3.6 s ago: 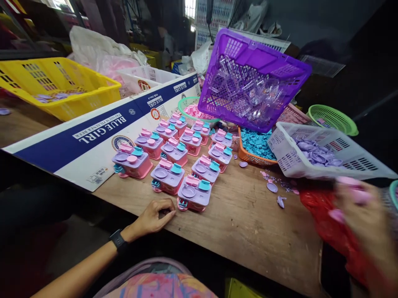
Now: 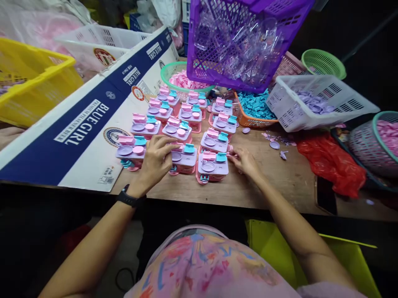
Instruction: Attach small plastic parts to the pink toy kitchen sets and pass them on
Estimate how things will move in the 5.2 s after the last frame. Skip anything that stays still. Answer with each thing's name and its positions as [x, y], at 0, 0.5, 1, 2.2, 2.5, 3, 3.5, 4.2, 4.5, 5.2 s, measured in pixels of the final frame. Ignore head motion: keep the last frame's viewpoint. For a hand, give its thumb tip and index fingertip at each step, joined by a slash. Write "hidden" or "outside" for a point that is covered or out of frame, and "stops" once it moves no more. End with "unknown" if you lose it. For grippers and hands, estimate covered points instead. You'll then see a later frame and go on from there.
small round pink plastic lid: [231, 150] [186, 156] [188, 158] [188, 159] [188, 158] [185, 156] stops
small round pink plastic lid: [240, 170] [240, 170] [240, 170] [240, 170] [240, 170] [240, 170] [240, 170] [222, 164] stops
left hand: [169, 151]/[182, 148] [173, 163]/[183, 156] [174, 167]/[188, 158] [175, 168]/[191, 158] [174, 170]/[190, 154] [176, 170]/[191, 158] [191, 175]/[204, 170] [205, 173]/[222, 164] [208, 172]/[223, 165] [208, 174]/[223, 168]
right hand: [228, 155]/[230, 156] [190, 157]/[189, 159] [189, 157]/[191, 161] [190, 157]/[192, 162] [189, 156]/[193, 160] [197, 145]/[203, 151] [242, 171]/[239, 172] [225, 170]/[218, 166] [226, 171]/[221, 166] [234, 166]/[229, 162]

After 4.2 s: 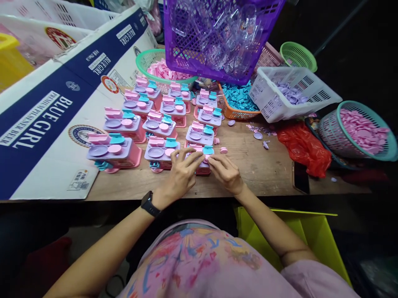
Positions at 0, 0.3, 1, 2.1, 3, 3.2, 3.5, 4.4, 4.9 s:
small round pink plastic lid: [224, 151] [224, 151] [224, 151] [207, 137] stops
small round pink plastic lid: [216, 141] [216, 141] [216, 141] hidden [224, 123] [215, 119] stops
left hand: [191, 168]/[207, 158] [194, 167]/[209, 158] [194, 169]/[209, 161] [188, 143]/[205, 142] [191, 126]/[204, 126] [199, 119]/[211, 120] [201, 119]/[214, 120] [197, 116]/[204, 117] [196, 121]/[206, 123]
right hand: [211, 163]/[204, 160] [213, 164]/[207, 160] [220, 159]/[215, 155] [203, 136]/[210, 140] [221, 126]/[221, 123] [214, 120]/[214, 118] [215, 119]/[214, 118] [353, 121]/[351, 127] unknown

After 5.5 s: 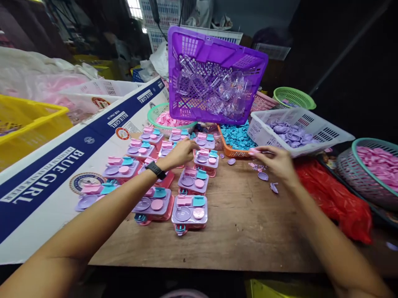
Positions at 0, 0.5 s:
small round pink plastic lid: [254, 151] [210, 142]
left hand: [189, 152]/[200, 153] [201, 144]/[208, 144]
right hand: [255, 151]/[256, 149] [209, 143]/[210, 143]

